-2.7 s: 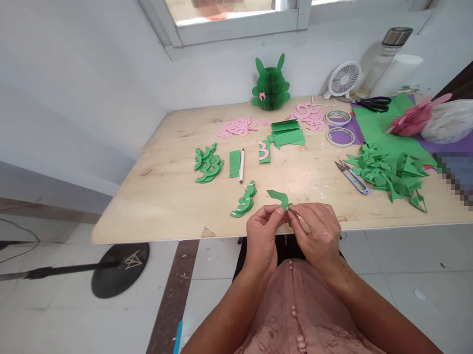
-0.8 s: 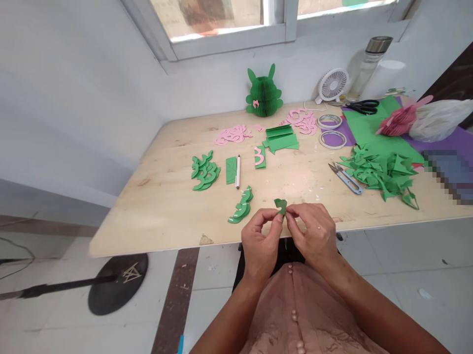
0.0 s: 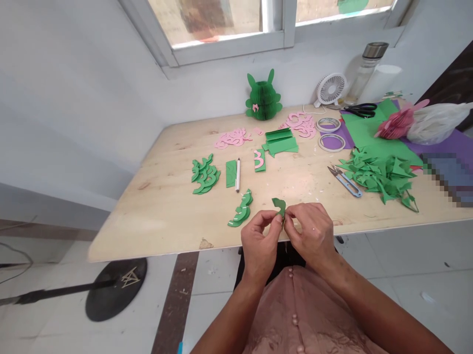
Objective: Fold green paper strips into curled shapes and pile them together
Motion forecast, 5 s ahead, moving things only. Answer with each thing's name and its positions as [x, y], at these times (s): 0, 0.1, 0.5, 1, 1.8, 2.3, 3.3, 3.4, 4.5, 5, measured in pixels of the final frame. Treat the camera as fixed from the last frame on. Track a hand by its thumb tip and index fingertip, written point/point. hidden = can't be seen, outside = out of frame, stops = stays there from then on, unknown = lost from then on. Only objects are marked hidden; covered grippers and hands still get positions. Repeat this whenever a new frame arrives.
left hand: [281, 218]/[282, 218] [281, 216]/[281, 218] [279, 216]/[278, 216] [280, 215]/[280, 214] [280, 215]/[278, 214] [275, 208]/[268, 218] [267, 207]/[269, 203] [266, 208]/[268, 202] [258, 205]/[265, 205] [264, 207]/[269, 209]

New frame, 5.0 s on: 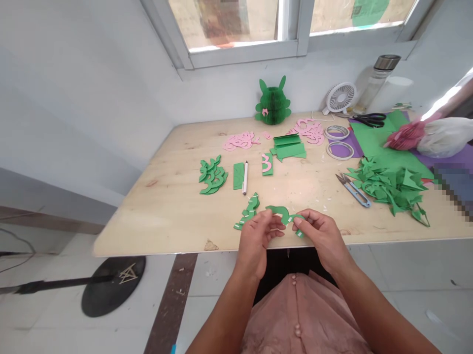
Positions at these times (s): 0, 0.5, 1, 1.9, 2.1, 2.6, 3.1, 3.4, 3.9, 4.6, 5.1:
left hand: [274, 212]/[278, 215] [285, 216]/[283, 215] [288, 221]/[290, 221] [286, 222]/[289, 218] [285, 221]/[289, 219] [284, 221]/[291, 220] [286, 222]/[291, 220] [287, 223]/[290, 222] [287, 223]/[291, 221] [284, 224]/[290, 219] [284, 226]/[287, 221]
right hand: [293, 218]/[294, 225] [302, 214]/[301, 211] [295, 219]/[291, 222] [293, 219]/[290, 224] [293, 220]/[289, 225] stops

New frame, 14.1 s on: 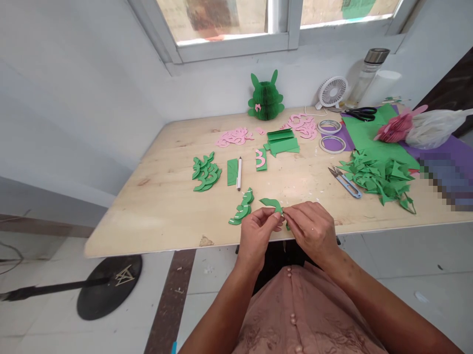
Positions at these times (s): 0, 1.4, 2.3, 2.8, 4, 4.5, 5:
wavy green paper strip: [276, 206] [276, 207] [277, 206] [279, 206] [288, 199] [286, 195] [279, 190]
left hand: [282, 214]/[279, 213] [282, 215]/[283, 215] [281, 214]/[283, 215] [283, 214]/[283, 214] [266, 208]/[267, 203] [238, 216]/[239, 213] [237, 214]/[237, 211]
right hand: [288, 215]/[283, 216] [287, 215]/[282, 216] [286, 213]/[283, 215] [289, 211]/[285, 215] [293, 205]/[292, 193] [289, 199]/[290, 189] [283, 195]/[284, 186]

